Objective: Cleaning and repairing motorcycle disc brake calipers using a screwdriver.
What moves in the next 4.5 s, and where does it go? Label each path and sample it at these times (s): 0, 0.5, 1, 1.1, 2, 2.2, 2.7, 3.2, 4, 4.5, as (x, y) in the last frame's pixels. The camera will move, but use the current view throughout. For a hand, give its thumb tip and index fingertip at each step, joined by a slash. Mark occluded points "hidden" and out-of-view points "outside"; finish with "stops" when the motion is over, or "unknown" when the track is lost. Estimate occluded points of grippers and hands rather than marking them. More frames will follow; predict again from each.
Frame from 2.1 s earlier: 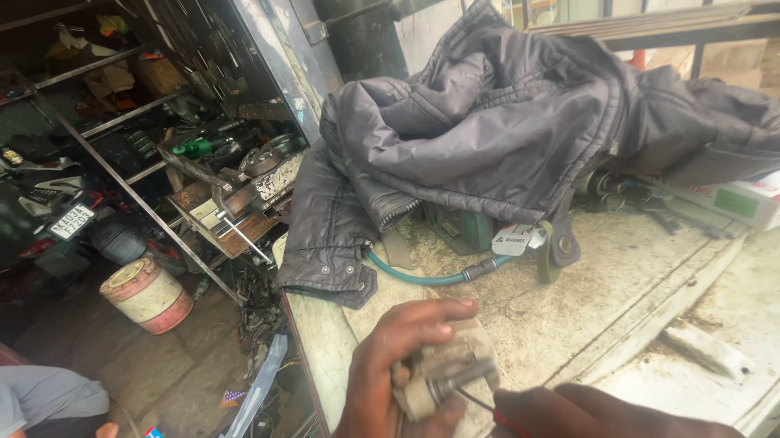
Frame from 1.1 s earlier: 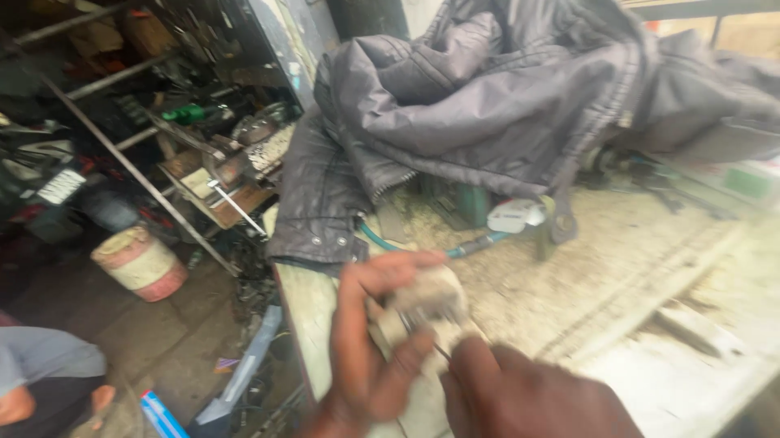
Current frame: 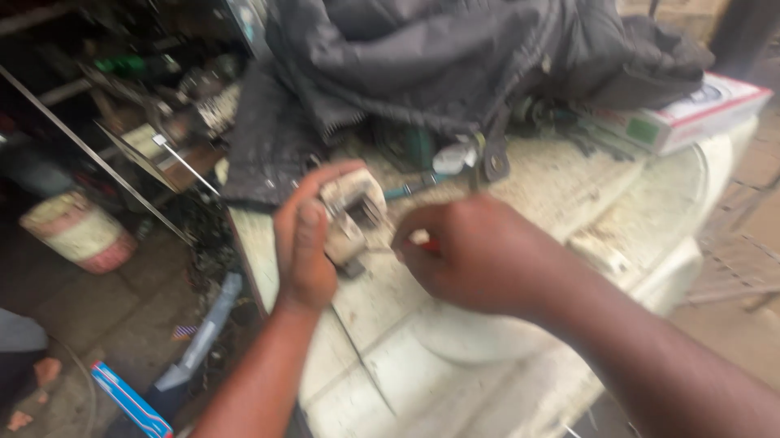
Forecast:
dusty metal brake caliper: (353, 215) (339, 221) (347, 229) (345, 230) (324, 229) (325, 226) (326, 229) (343, 234) (355, 238) (353, 222)
red-handled screwdriver: (422, 246) (414, 229) (400, 264) (393, 273) (376, 278) (377, 266) (380, 275) (466, 278) (464, 297) (468, 295)
left hand: (311, 210)/(356, 169) (309, 228)/(349, 182) (323, 254)/(356, 192) (321, 251)/(355, 194) (275, 216)/(335, 191) (266, 214)/(330, 189) (275, 233)/(339, 196) (297, 243)/(352, 202) (333, 237)/(371, 203) (306, 219)/(362, 193)
right hand: (409, 252)/(402, 246) (405, 244)/(429, 236) (398, 275)/(419, 262) (395, 282)/(415, 268) (384, 294)/(404, 290) (382, 289)/(402, 279) (379, 307)/(384, 276) (452, 286)/(460, 276) (483, 308)/(470, 283) (502, 298)/(479, 286)

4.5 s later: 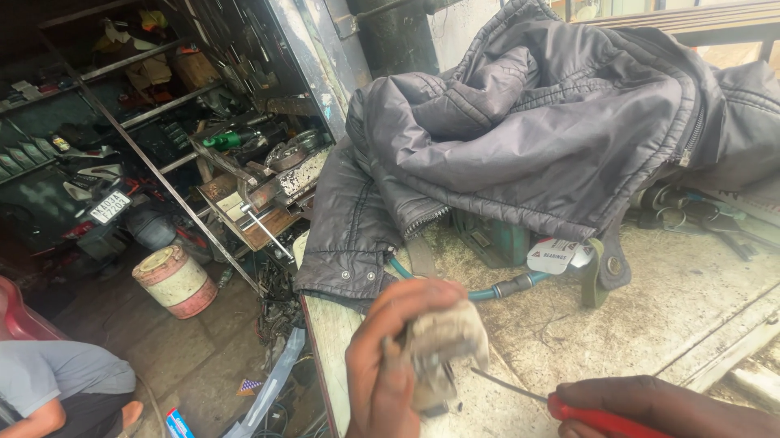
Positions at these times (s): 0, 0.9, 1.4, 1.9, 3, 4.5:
dusty metal brake caliper: (444, 350) (423, 368) (402, 390) (407, 352) (475, 390) (484, 407)
red-handled screwdriver: (568, 410) (591, 419) (629, 407) (655, 399) outside hidden
left hand: (394, 357)/(448, 303) (374, 294)/(421, 285) (354, 306)/(409, 284) (355, 299)/(373, 257) outside/(476, 337) (494, 415)/(444, 379)
right hand: (616, 422)/(581, 400) outside/(630, 417) unknown

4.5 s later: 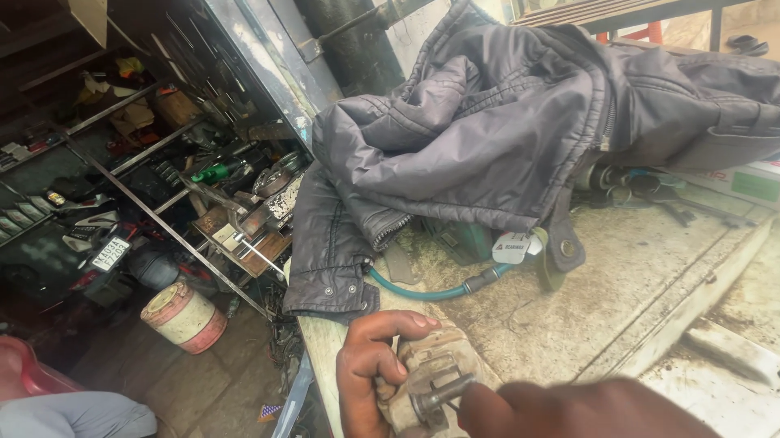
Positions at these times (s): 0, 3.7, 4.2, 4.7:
dusty metal brake caliper: (431, 383) (418, 382) (430, 383) (418, 369)
left hand: (437, 388)/(399, 365) (403, 381)/(388, 368) (421, 375)/(393, 366) (383, 405)/(397, 360)

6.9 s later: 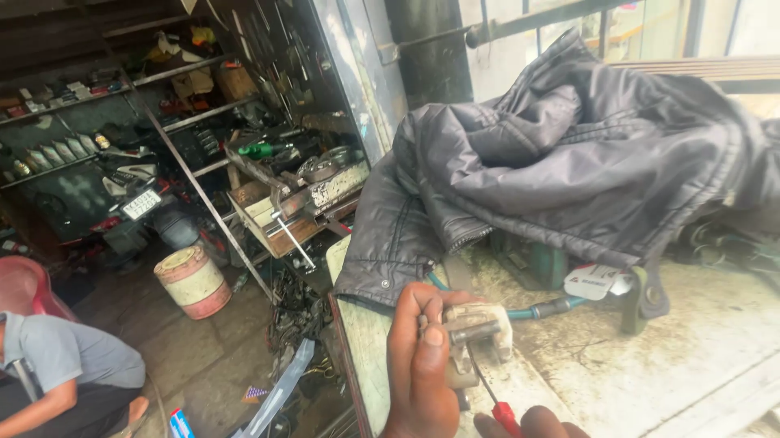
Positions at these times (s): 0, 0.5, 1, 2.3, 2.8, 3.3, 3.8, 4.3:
dusty metal brake caliper: (473, 341) (489, 348) (487, 353) (481, 354) (482, 363) (489, 357) (485, 353) (471, 371)
red-handled screwdriver: hidden hidden hidden hidden hidden (597, 407) (569, 375) (564, 371)
left hand: (438, 333)/(447, 323) (461, 370)/(455, 338) (461, 372)/(448, 345) (440, 336)/(441, 343) (440, 364)/(445, 349) (449, 364)/(451, 347) (445, 362)/(451, 338) (415, 353)/(437, 344)

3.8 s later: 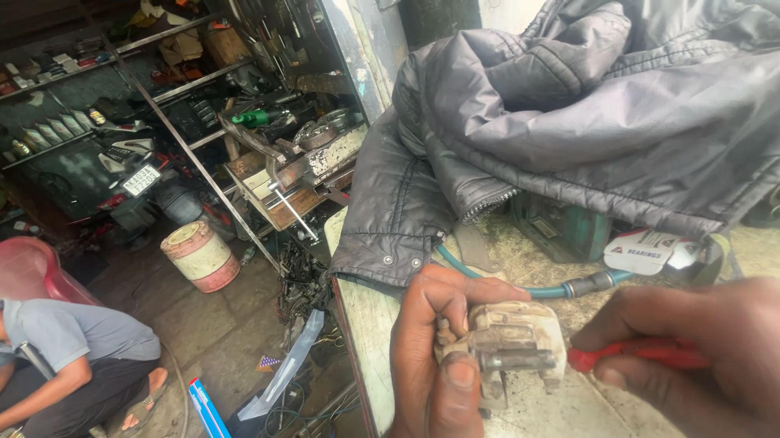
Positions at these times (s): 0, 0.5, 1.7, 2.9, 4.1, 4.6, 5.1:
dusty metal brake caliper: (509, 347) (493, 369) (491, 372) (488, 355) outside hidden hidden
red-handled screwdriver: (597, 359) (593, 355) (639, 361) (588, 343) hidden hidden hidden
left hand: (462, 363)/(466, 326) (424, 352)/(450, 333) (412, 331)/(480, 316) (417, 329)/(464, 304) outside unknown
right hand: (616, 376)/(599, 341) (592, 337)/(596, 344) (646, 389)/(633, 359) (591, 362)/(589, 353) outside outside outside

